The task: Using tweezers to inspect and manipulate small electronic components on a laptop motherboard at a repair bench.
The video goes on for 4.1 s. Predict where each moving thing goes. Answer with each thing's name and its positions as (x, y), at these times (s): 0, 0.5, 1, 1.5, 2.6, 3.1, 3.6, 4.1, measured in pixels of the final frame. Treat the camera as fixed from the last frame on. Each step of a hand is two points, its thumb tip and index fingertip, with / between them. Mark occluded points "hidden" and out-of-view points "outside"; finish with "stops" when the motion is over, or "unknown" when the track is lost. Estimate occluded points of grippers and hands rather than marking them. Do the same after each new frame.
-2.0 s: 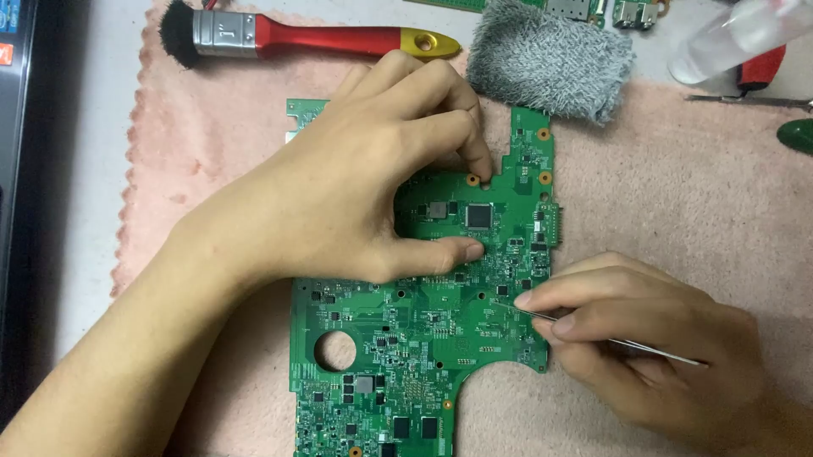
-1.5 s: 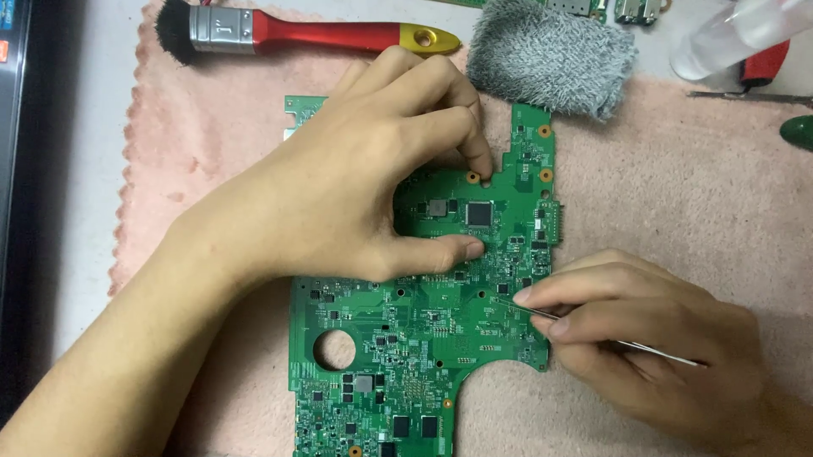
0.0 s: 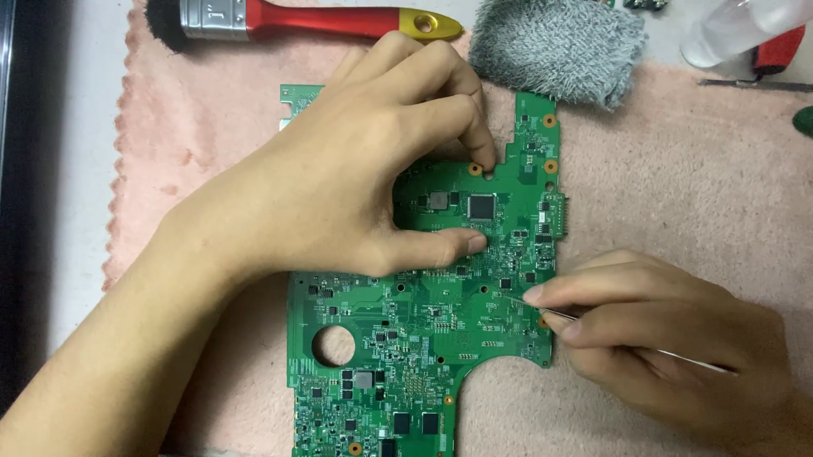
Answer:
metal tweezers: (635, 341) (651, 331) (644, 336) (660, 332) (654, 350) (649, 354) (648, 353) (654, 347)
right hand: (562, 335)/(561, 334) (581, 329)/(587, 322) (574, 332)/(565, 324) (591, 321)/(590, 317) (582, 339)/(583, 336) (573, 351)/(576, 340) (573, 352)/(570, 339) (577, 332)/(589, 325)

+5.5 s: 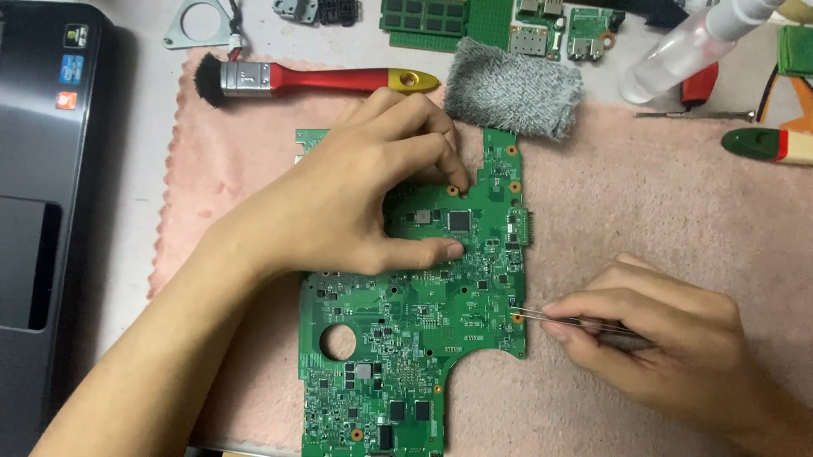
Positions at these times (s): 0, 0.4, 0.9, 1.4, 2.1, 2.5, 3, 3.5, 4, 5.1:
metal tweezers: (589, 325) (582, 332) (581, 348) (555, 349) (541, 348) (542, 350) (620, 309) (630, 301) (595, 315) (592, 327)
right hand: (549, 325)/(548, 311) (550, 330)/(542, 313) (545, 335)/(545, 320) (534, 336)/(542, 330) (533, 343)/(531, 329) (538, 338)/(527, 325) (563, 326)/(559, 292) (583, 316)/(588, 304) (535, 314)/(540, 302) (533, 327)/(536, 316)

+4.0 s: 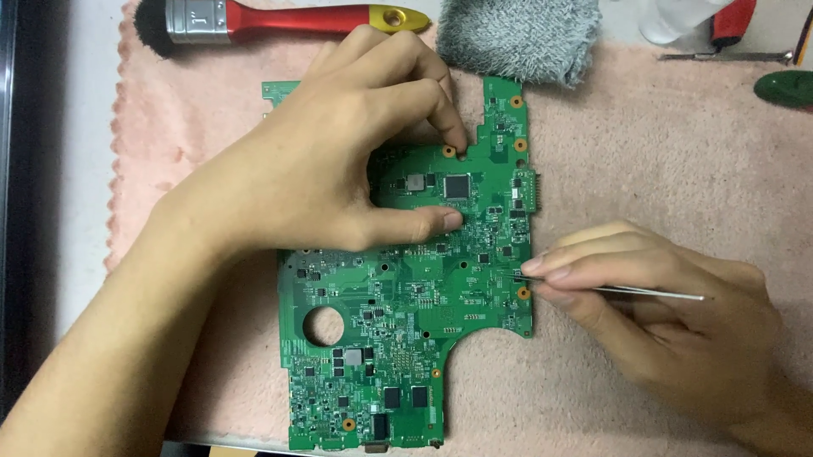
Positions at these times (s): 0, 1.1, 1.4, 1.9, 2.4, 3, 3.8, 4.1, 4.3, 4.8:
metal tweezers: (612, 288) (609, 301) (612, 302) (608, 297) (607, 299) (605, 305) (607, 306) (605, 308) (598, 315) (582, 318)
right hand: (542, 289)/(549, 276) (540, 303)/(544, 292) (548, 291)/(544, 295) (540, 298)/(541, 288) (539, 297)/(540, 289) (542, 296)/(535, 294) (531, 306)/(533, 296) (539, 300)/(529, 297) (531, 309)/(526, 299) (533, 309)/(508, 296)

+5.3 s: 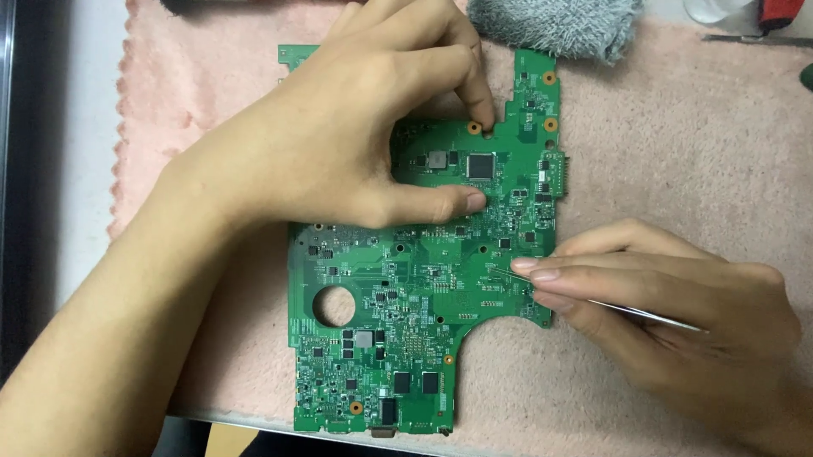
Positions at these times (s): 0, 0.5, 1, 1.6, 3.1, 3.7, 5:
metal tweezers: (602, 303) (602, 300) (601, 303) (601, 321) (605, 314) (620, 306) (628, 277)
left hand: (477, 211)/(480, 128) (481, 208)/(474, 128) (480, 204)/(476, 129) (478, 204)/(474, 130) (477, 204)/(472, 127) (476, 207)/(474, 128) (490, 267)/(531, 104)
right hand: (541, 292)/(528, 275) (541, 288)/(531, 276) (547, 295)/(525, 275) (555, 307)/(523, 284) (548, 302)/(529, 282) (554, 297)/(541, 275) (559, 287)/(574, 268)

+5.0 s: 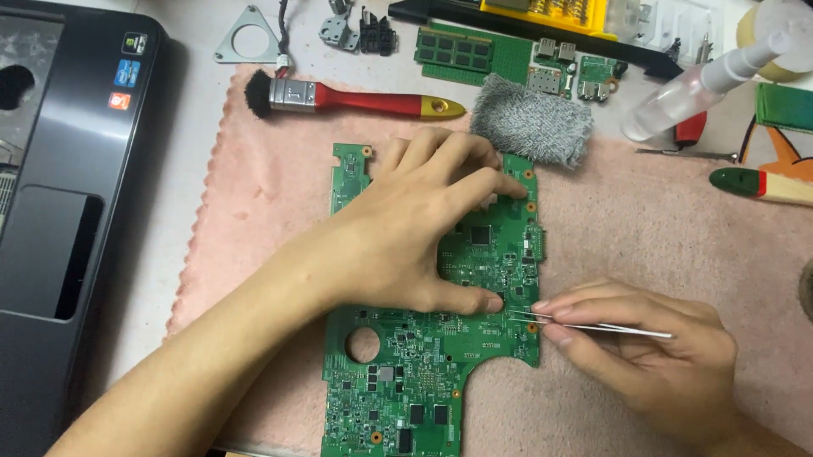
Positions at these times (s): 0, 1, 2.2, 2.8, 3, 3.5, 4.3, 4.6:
metal tweezers: (594, 325) (566, 352) (574, 356) (588, 356) (592, 354) (595, 354) (598, 342) (598, 337)
left hand: (490, 317)/(518, 197) (494, 319)/(515, 202) (491, 332)/(517, 204) (491, 352)/(522, 206) (494, 346)/(523, 203) (489, 346)/(525, 201) (494, 352)/(534, 193) (499, 347)/(541, 212)
right hand: (544, 333)/(555, 318) (532, 359)/(520, 345) (532, 354)/(527, 344) (540, 358)/(536, 344) (544, 354)/(539, 343) (547, 355)/(546, 342) (546, 336)/(542, 330) (548, 337)/(545, 328)

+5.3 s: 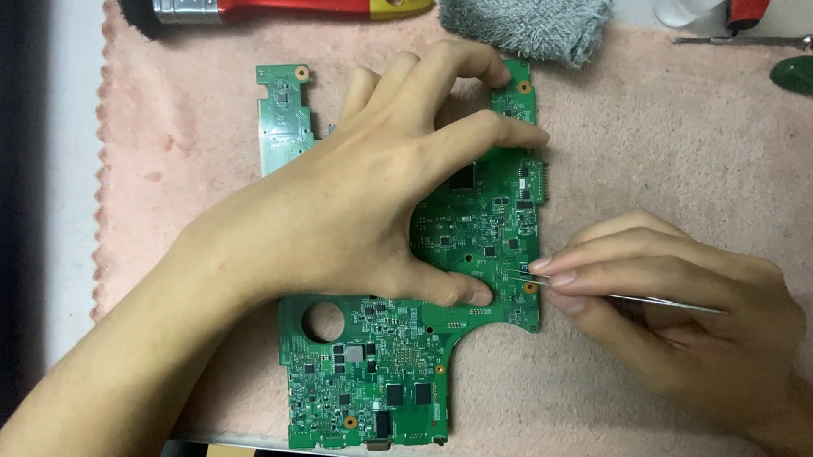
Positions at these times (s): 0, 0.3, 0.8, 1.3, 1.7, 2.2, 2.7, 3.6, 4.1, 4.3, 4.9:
metal tweezers: (620, 296) (624, 292) (614, 314) (604, 320) (606, 325) (606, 327) (612, 331) (616, 337) (614, 344) (616, 342) (608, 335)
right hand: (556, 296)/(555, 285) (559, 292)/(556, 281) (551, 320)/(540, 303) (544, 325)/(537, 306) (546, 327)/(534, 314) (544, 330)/(531, 316) (548, 325)/(536, 319) (557, 340)/(536, 323) (562, 355)/(528, 324) (553, 340)/(536, 329) (539, 336)/(538, 305)

